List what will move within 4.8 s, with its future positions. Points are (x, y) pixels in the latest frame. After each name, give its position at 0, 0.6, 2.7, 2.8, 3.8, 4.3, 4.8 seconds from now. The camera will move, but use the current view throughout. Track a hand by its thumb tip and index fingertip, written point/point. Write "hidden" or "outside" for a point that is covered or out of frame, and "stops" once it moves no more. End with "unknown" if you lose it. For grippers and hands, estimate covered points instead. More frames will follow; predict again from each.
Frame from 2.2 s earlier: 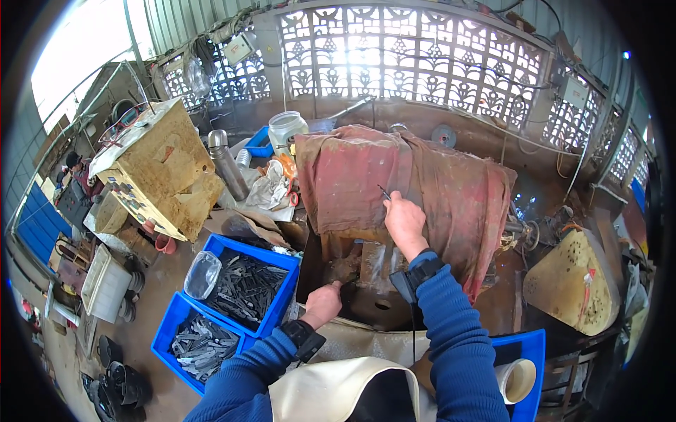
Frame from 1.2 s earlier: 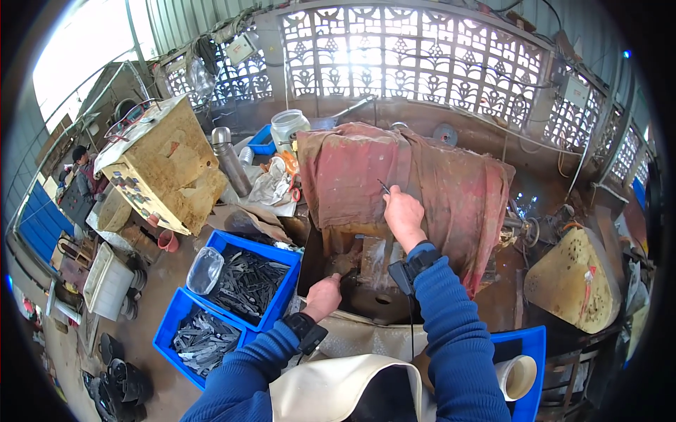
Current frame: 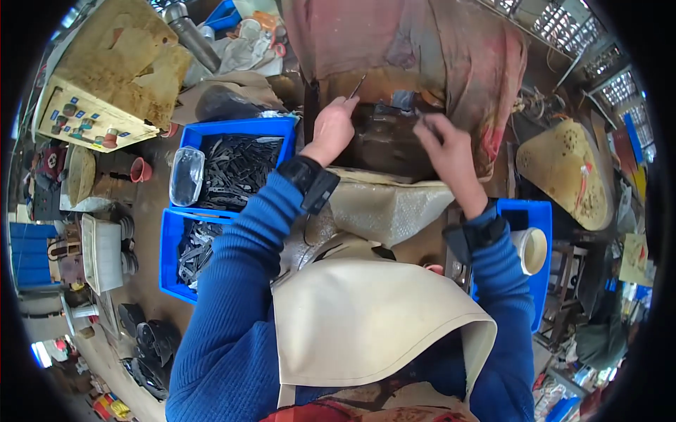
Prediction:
metal clamp jig with lever handle: (407, 110) (403, 167) (403, 167) (403, 167) (408, 136) (409, 95) (406, 92)
bunch of dark metal blades: (425, 121) (411, 222) (445, 135) (445, 134) (447, 138) stops
flat dark metal blade: (357, 88) hidden (398, 141) (398, 140) (408, 121) hidden hidden
left hand: (347, 116)/(355, 104) (361, 144)/(357, 144) (370, 137)/(386, 135) (370, 137)/(386, 134) (414, 174)/(427, 162) (416, 67)/(413, 45) (406, 84)/(405, 56)
right hand: (422, 127)/(426, 124) (407, 226)/(409, 217) (447, 147)/(451, 149) stops

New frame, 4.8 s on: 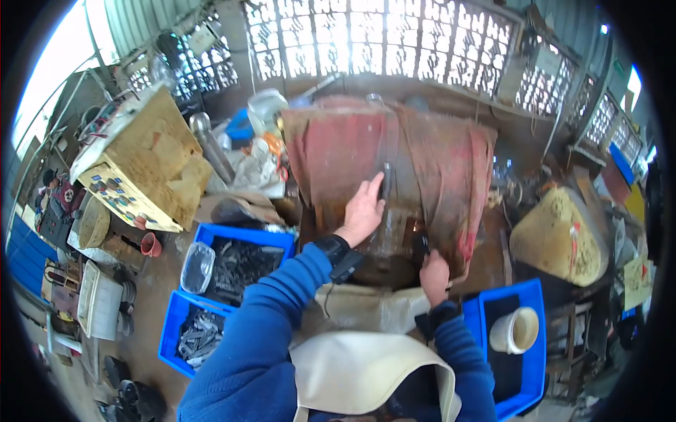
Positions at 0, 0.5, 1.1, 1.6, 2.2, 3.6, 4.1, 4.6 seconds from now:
left hand: (380, 206)/(378, 181) (235, 268)/(233, 260) (229, 290)/(230, 286) (209, 314)/(209, 312) (248, 301)/(251, 295) (252, 297)/(247, 269) (238, 286)/(224, 262) (246, 276)/(234, 260)

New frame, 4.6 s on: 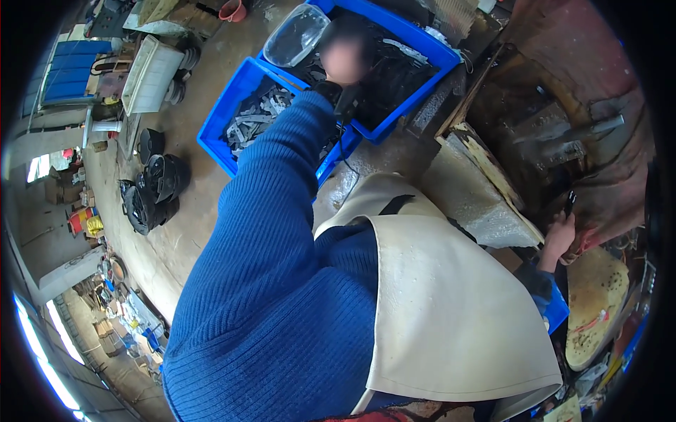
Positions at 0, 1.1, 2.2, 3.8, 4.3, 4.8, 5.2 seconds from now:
bunch of dark metal blades: (570, 204) (564, 196) (625, 117) (611, 100) stops
left hand: (365, 69)/(358, 44) (398, 52)/(400, 44) (398, 75)/(410, 61) (491, 127)/(506, 127) stops
right hand: (562, 213)/(561, 215) (558, 213)/(559, 217) (623, 119)/(626, 122) (608, 108)/(611, 115) stops

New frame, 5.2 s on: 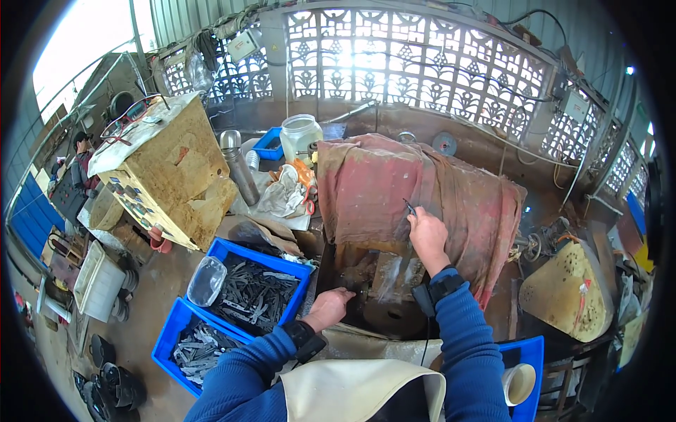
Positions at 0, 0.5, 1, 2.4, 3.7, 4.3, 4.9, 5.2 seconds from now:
metal clamp jig with lever handle: (405, 264) (404, 265) (404, 268) (396, 327) stops
bunch of dark metal blades: (410, 209) (409, 207) (411, 206) (407, 361) (435, 312) (451, 295) (449, 288) (445, 297)
flat dark metal blade: hidden hidden hidden (399, 297) (431, 302) hidden hidden hidden
flat dark metal blade: hidden hidden hidden hidden (380, 277) (388, 295) (396, 296) (399, 305)
left hand: (342, 303)/(353, 295) (343, 303)/(353, 295) (344, 305)/(352, 299) (364, 296)/(360, 295) (368, 288)/(378, 277) (374, 295)/(386, 293) (370, 292)/(377, 292) (376, 321)/(385, 316)
right hand: (411, 218)/(417, 217) (410, 216)/(417, 217) (411, 216)/(419, 217) (395, 365)/(395, 359) (427, 317)/(425, 314) (447, 306)/(448, 303) (444, 301)/(448, 297) (441, 310)/(446, 304)

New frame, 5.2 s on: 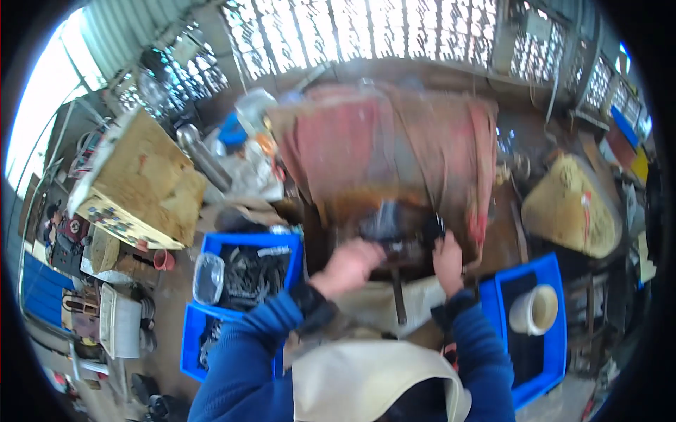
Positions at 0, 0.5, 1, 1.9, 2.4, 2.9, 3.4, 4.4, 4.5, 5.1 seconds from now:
metal clamp jig with lever handle: (394, 270) (395, 259) (393, 209) (388, 202) stops
bunch of dark metal blades: (439, 228) (442, 227) (440, 226) (426, 230) (420, 247) (408, 247) (441, 228) (443, 227) (443, 228) (436, 235)
left hand: (373, 267)/(380, 259) (395, 298)/(403, 293) (393, 184)/(387, 168) (408, 239)/(408, 240) (387, 236)/(389, 241) (402, 244)/(406, 247) (293, 245)/(295, 242) (256, 296)/(256, 291) (259, 295)/(259, 290) (283, 294)/(283, 293)
right hand: (439, 243)/(443, 235) (440, 240)/(444, 238) (440, 240)/(443, 238) (425, 242)/(423, 242) (417, 242)/(412, 240) (408, 243)/(402, 247) (442, 239)/(446, 238) (442, 237)/(449, 235) (442, 237)/(449, 235) (437, 246)/(442, 245)

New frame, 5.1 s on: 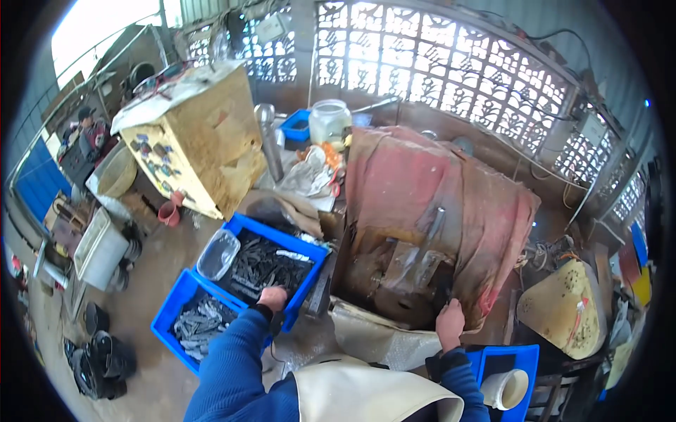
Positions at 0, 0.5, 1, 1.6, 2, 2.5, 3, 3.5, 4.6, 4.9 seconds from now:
bunch of dark metal blades: (449, 295) (447, 290) (447, 293) (458, 290) (459, 291) (460, 276) (439, 205) stops
flat dark metal blade: hidden hidden hidden (380, 264) (389, 277) (372, 268) (374, 267) (379, 275) stops
left hand: (284, 297)/(284, 296) (266, 291)/(266, 288) (264, 283)/(265, 284) (365, 277)/(372, 268) (373, 282)/(381, 278) (369, 275)/(364, 274) (364, 277)/(368, 268) (364, 286)/(377, 279) (363, 288)/(369, 286) (362, 289)/(368, 287)
right hand: (447, 306)/(451, 306) (445, 304)/(448, 304) (444, 307)/(448, 307) (450, 297)/(449, 299) (452, 298)/(451, 301) (453, 276)/(456, 281) (436, 210)/(445, 210) stops

